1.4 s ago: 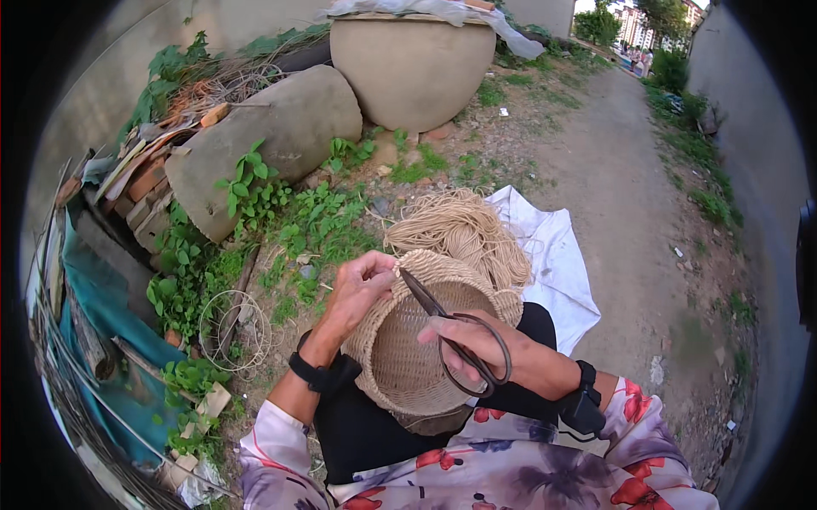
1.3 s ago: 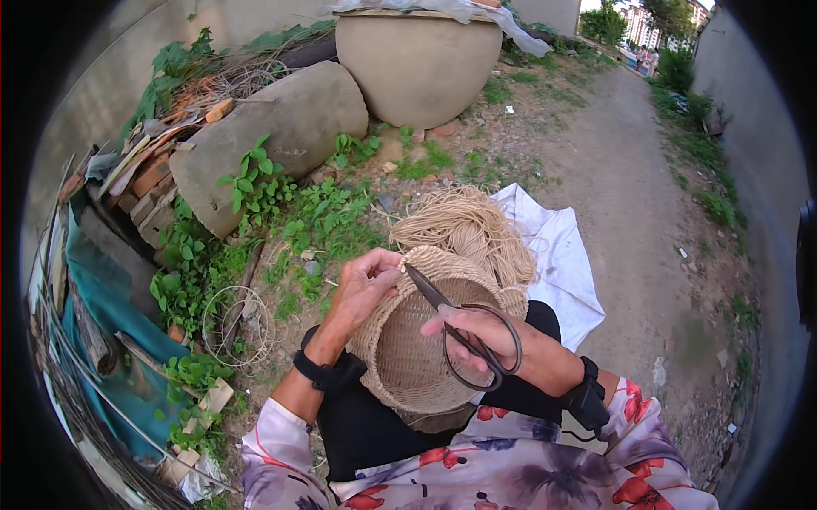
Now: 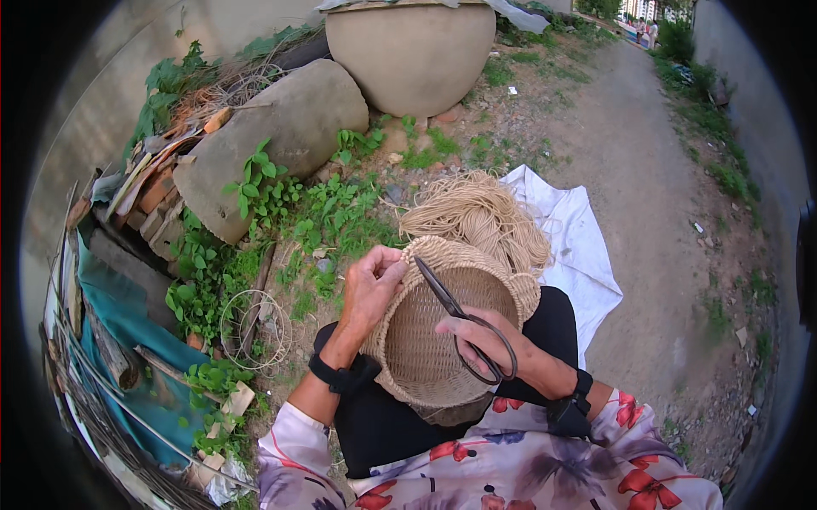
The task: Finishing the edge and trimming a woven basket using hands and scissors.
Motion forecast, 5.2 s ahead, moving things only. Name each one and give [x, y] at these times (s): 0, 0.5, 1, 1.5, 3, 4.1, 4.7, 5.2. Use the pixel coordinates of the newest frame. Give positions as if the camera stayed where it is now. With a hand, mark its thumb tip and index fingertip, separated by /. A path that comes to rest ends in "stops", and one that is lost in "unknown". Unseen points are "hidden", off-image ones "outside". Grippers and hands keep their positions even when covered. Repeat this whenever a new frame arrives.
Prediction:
black metal scissors: [460, 316] [456, 317] [459, 313] [460, 308] [496, 356] [513, 357] [509, 361] [504, 361]
left hand: [402, 263]/[402, 261] [402, 264]/[400, 258] [400, 265]/[399, 260] [399, 263]/[398, 260] [396, 259]/[401, 255] [382, 210]/[390, 230] [403, 209]/[400, 226] [401, 234]/[390, 236]
right hand: [450, 321]/[441, 336] [446, 327]/[441, 335] [446, 324]/[455, 328] [453, 306]/[445, 327] [488, 370]/[491, 375] [508, 369]/[505, 375] [505, 375]/[504, 380] [501, 378]/[500, 379]

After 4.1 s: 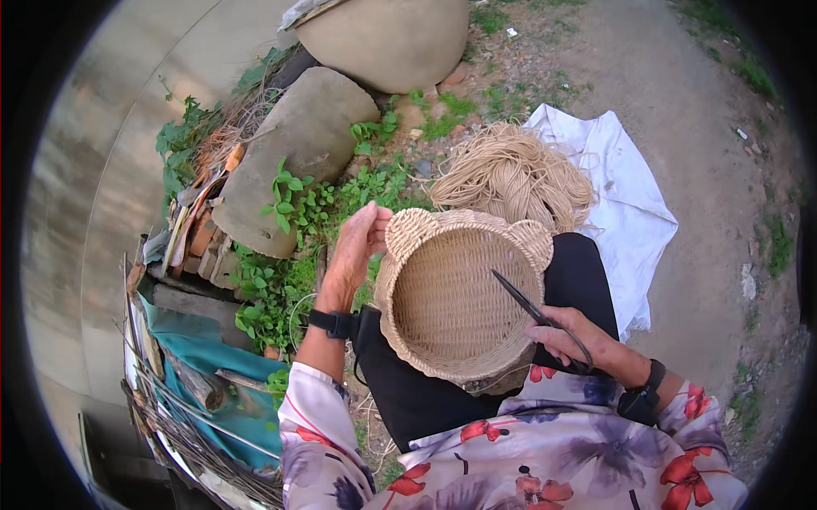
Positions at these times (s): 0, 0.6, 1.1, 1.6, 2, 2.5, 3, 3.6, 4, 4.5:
woven basket with ears: [460, 296] [459, 296] [454, 298] [458, 295] [458, 296] [417, 201] [352, 239] [409, 325] [372, 376] [544, 224]
black metal scissors: [540, 319] [537, 324] [532, 324] [585, 283] [523, 217] [623, 304] [607, 316] hidden hidden hidden
left hand: [372, 202]/[388, 217] [394, 193]/[399, 210] [399, 217]/[392, 222] [477, 255]/[478, 257] [457, 216]/[467, 227] [323, 196]/[342, 174] [377, 262]/[375, 249] [467, 417]/[467, 392] [362, 380]/[313, 351] [356, 358]/[336, 330]
right hand: [532, 334]/[534, 340] [530, 341]/[533, 345] [526, 344]/[529, 345] [569, 295]/[567, 291] [527, 237]/[527, 215] [612, 310]/[620, 317] [614, 295]/[623, 283] [493, 248]/[494, 186] [527, 269]/[518, 194] [639, 223]/[618, 215]

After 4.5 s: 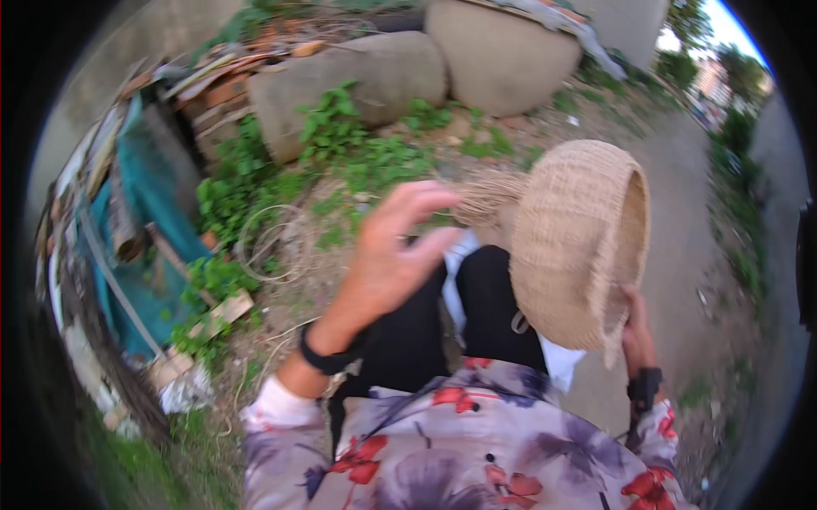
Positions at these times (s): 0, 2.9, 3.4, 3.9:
woven basket with ears: [581, 245] [640, 392] stops

